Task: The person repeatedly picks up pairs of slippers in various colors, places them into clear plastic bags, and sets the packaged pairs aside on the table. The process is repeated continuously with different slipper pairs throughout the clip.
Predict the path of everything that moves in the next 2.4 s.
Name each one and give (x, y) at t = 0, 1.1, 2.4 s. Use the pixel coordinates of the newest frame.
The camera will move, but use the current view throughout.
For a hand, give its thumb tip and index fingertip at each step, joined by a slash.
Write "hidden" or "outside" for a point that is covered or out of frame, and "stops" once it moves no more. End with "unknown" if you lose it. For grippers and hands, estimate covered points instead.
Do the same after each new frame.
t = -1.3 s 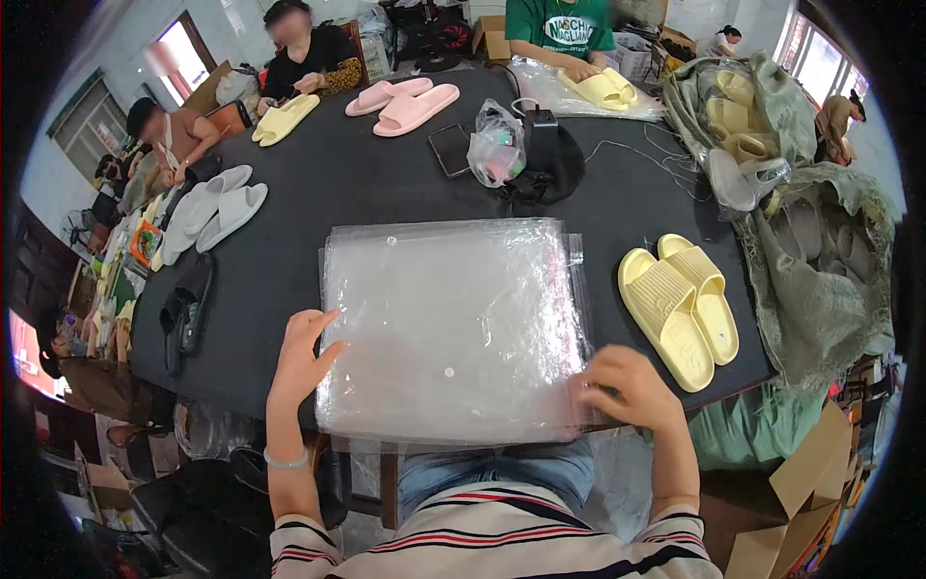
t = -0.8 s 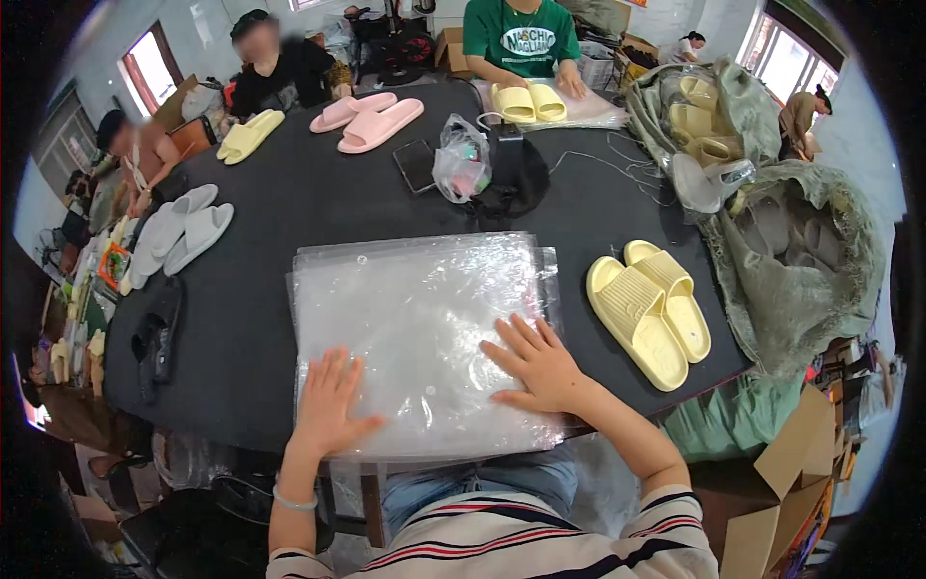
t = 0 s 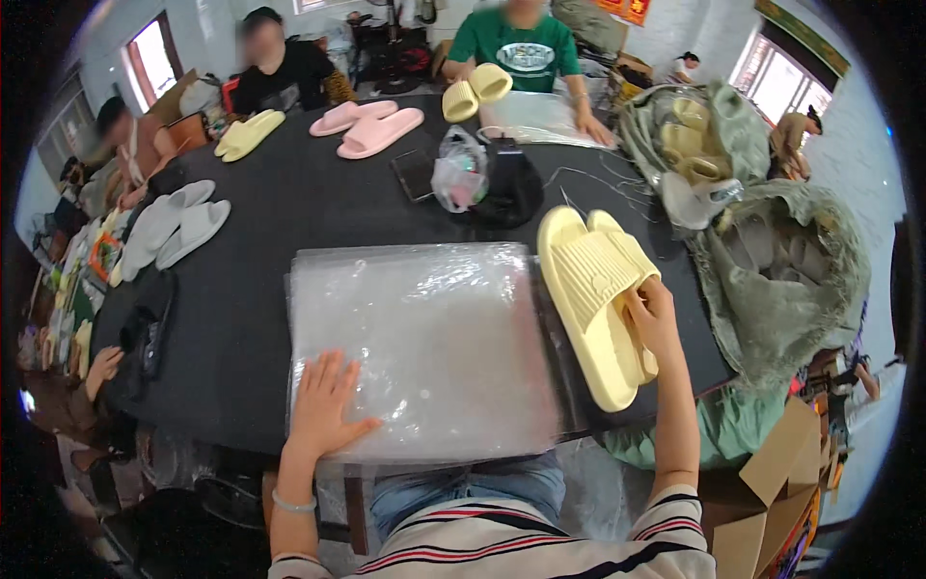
pair of yellow slippers: (600, 304) (428, 351) (165, 325)
left hand: (380, 424)/(352, 362) (435, 354)/(411, 334) (235, 327)/(216, 306)
right hand: (622, 292)/(623, 289) (492, 318)/(480, 297) (495, 324)/(485, 315)

